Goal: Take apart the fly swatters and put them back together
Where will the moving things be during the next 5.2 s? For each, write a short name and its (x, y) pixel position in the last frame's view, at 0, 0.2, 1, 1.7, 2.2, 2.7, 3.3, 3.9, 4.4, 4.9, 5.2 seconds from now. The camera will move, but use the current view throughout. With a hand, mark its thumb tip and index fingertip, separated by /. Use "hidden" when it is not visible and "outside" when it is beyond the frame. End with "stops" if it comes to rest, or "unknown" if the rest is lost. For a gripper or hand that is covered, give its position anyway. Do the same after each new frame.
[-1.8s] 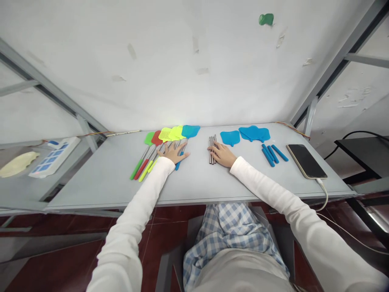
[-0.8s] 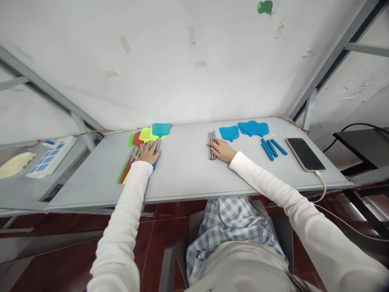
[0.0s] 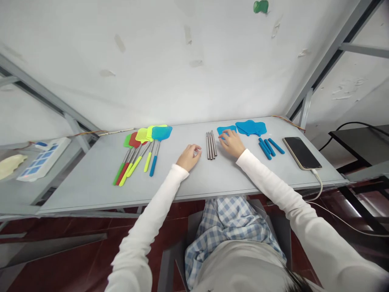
metal swatter rod: (207, 146) (208, 146) (211, 136) (205, 133) (206, 133) (203, 132) (199, 135) (200, 128) (222, 136) (220, 135) (219, 135)
blue swatter handle: (264, 151) (259, 148) (240, 137) (228, 134) (225, 136) (219, 138) (203, 145) (206, 139) (194, 142) stops
blue swatter head: (227, 131) (227, 131) (227, 131) (227, 131) (227, 131) (227, 131) (228, 134) (238, 124) (232, 124) (243, 121) (242, 121)
left hand: (200, 152)/(201, 150) (211, 147)/(207, 146) (211, 136)/(209, 137) (203, 133)/(202, 133) (213, 134)/(209, 135) (208, 129)/(212, 134) (197, 126)/(200, 137) (203, 128)/(206, 123) (217, 141)/(220, 134) (215, 139)/(216, 137) (214, 139)/(215, 137)
right hand: (221, 139)/(220, 137) (252, 140)/(254, 140) (240, 139)/(241, 137) (233, 133)/(231, 133) (229, 137)/(229, 136) (225, 139)/(223, 138) (228, 142)/(231, 136) (246, 127)/(247, 123) (239, 130)/(243, 131) stops

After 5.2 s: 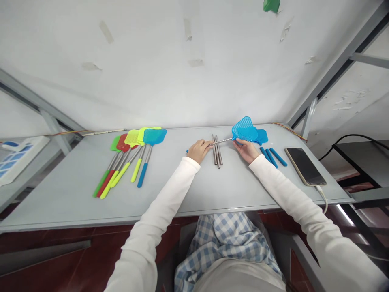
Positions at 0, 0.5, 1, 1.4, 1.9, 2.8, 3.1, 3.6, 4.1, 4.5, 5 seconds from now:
metal swatter rod: (218, 142) (219, 142) (217, 143) (207, 148) (209, 150) (211, 150) (210, 150) (160, 151) (163, 152) (166, 169) (170, 155)
blue swatter handle: (188, 151) (188, 152) (187, 154) (177, 152) (179, 154) (180, 155) (178, 156) hidden hidden hidden (161, 178)
blue swatter head: (244, 129) (245, 130) (245, 132) (234, 141) (236, 145) (236, 143) (235, 144) (166, 126) (167, 136) (171, 150) (176, 138)
left hand: (213, 146)/(214, 143) (212, 147)/(213, 143) (212, 148)/(211, 146) (202, 143)/(200, 150) (204, 146)/(202, 151) (212, 153)/(206, 152) (212, 153)/(205, 154) (162, 158)/(161, 151) (165, 162)/(156, 154) (167, 173)/(170, 167) (171, 160)/(168, 149)
right hand: (237, 139)/(243, 137) (236, 139)/(242, 137) (233, 141)/(235, 141) (243, 132)/(244, 131) (235, 139)/(237, 140) (237, 137)/(240, 138) (236, 138)/(239, 135) (232, 150)/(231, 150) (214, 155)/(214, 151) (214, 156)/(213, 153) (221, 152)/(222, 157)

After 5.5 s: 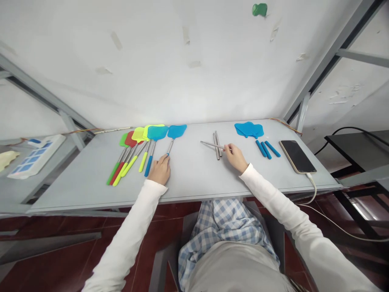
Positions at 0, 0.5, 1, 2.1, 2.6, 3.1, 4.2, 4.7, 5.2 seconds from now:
metal swatter rod: (213, 145) (217, 138) (208, 135) (208, 136) (210, 138) (201, 133) (215, 138) stops
blue swatter handle: (261, 148) (261, 148) (251, 147) (237, 139) (230, 141) (212, 149) (188, 147) (186, 148) (187, 151)
blue swatter head: (244, 129) (244, 129) (244, 129) (244, 129) (244, 129) (243, 128) (238, 122) stops
left hand: (169, 165)/(173, 159) (220, 139)/(221, 141) (207, 134)/(208, 135) (207, 135)/(207, 136) (213, 136)/(216, 136) (204, 129)/(208, 138) (211, 142)/(215, 138) stops
right hand: (226, 145)/(224, 151) (229, 144)/(226, 151) (250, 148)/(249, 146) (239, 139)/(238, 139) (234, 140)/(233, 141) (237, 131)/(241, 128) (235, 128)/(240, 130) (232, 131)/(235, 132) (230, 133)/(234, 134)

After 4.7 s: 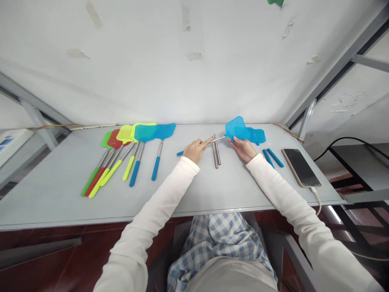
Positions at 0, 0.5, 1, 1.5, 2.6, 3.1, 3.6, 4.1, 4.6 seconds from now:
metal swatter rod: (211, 142) (211, 143) (204, 145) (206, 149) (171, 148) (170, 150) (164, 149) stops
metal swatter rod: (218, 150) (218, 150) (218, 150) (218, 150) (218, 150) (218, 149) (232, 145) (216, 160) (213, 150)
blue swatter handle: (156, 169) (156, 169) (156, 169) (156, 169) (156, 169) (148, 169) (141, 170) (143, 168) (143, 168)
blue swatter handle: (181, 153) (181, 157) (171, 149) (175, 152) hidden hidden (153, 170) stops
blue swatter handle: (268, 158) (268, 158) (268, 158) (268, 158) (268, 158) (268, 158) (268, 158) (268, 158) (254, 157)
blue swatter head: (236, 128) (237, 127) (234, 142) (235, 145) (172, 132) stops
left hand: (205, 146)/(211, 139) (206, 147)/(212, 140) (205, 146)/(203, 146) (209, 149)/(208, 147) (177, 162)/(172, 148) (173, 169)/(171, 158) (166, 162)/(166, 151) (218, 151)/(215, 152) (211, 144)/(210, 142)
right hand: (233, 137)/(236, 138) (232, 139)/(235, 140) (243, 129)/(239, 131) (235, 137)/(241, 136) (213, 156)/(215, 152) (213, 155)/(215, 155) (234, 149)/(233, 155) (244, 155)/(242, 152) (255, 162)/(257, 153)

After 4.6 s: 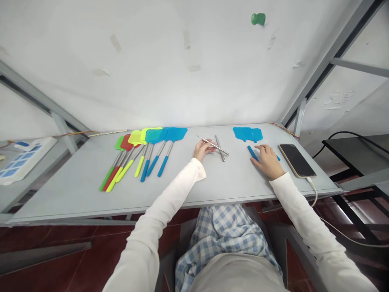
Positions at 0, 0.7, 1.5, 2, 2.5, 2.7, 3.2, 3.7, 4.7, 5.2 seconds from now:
metal swatter rod: (213, 145) (210, 141) (197, 138) (213, 136) (211, 138) (212, 139) (216, 140) (215, 140) (215, 140) (209, 140)
blue swatter handle: (253, 153) (236, 143) (209, 156) (186, 151) (187, 151) (187, 153) (188, 151) (187, 151) (186, 152) (182, 152)
blue swatter head: (243, 134) (243, 134) (242, 133) (239, 134) (237, 137) (237, 128) (230, 128) (237, 127) (238, 128) (234, 126)
left hand: (212, 142)/(211, 141) (207, 140)/(205, 140) (201, 134)/(203, 138) (210, 143)/(213, 135) (208, 143)/(207, 139) (209, 144)/(210, 140) (211, 145)/(213, 142) (210, 144)/(211, 141) (210, 144)/(211, 141) (207, 143)/(208, 141)
right hand: (253, 157)/(255, 149) (242, 142)/(238, 141) (235, 138)/(243, 131) (234, 138)/(241, 132) (236, 144)/(235, 135) (242, 135)/(240, 127) (232, 134)/(237, 134) (230, 135)/(234, 134) (229, 137)/(233, 134) (237, 128)/(236, 127)

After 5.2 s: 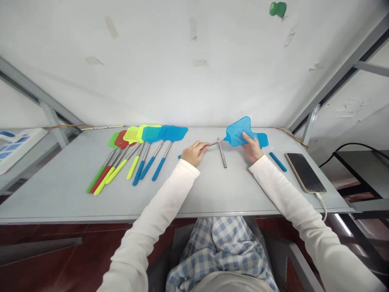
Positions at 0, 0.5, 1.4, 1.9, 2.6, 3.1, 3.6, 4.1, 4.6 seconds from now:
metal swatter rod: (211, 144) (210, 147) (177, 150) stops
metal swatter rod: (222, 152) (222, 152) (223, 151) (222, 160) (216, 150) (215, 148) (208, 147) (207, 133) (227, 148)
blue swatter handle: (181, 157) (178, 157) (167, 175) (169, 168) stops
blue swatter handle: (278, 161) (278, 161) (278, 161) (278, 161) (259, 162) (241, 156) (226, 153) (201, 150) (211, 155)
blue swatter head: (239, 131) (237, 138) (184, 136) stops
blue swatter head: (260, 140) (260, 140) (260, 140) (260, 140) (260, 140) (260, 140) (260, 140) (252, 138) (239, 133)
left hand: (208, 148)/(209, 145) (206, 150)/(209, 146) (181, 162)/(176, 150) (222, 151)/(225, 153) (213, 143)/(218, 147) (211, 141)/(216, 144) (218, 146)/(224, 147) (207, 139)/(212, 144) (217, 153)/(217, 150)
right hand: (242, 133)/(241, 132) (238, 138)/(238, 137) (226, 155)/(226, 151) (227, 161)/(223, 157) (256, 163)/(257, 159) (240, 157)/(238, 156) (225, 154)/(226, 152) (247, 144)/(255, 139) (247, 135)/(247, 138)

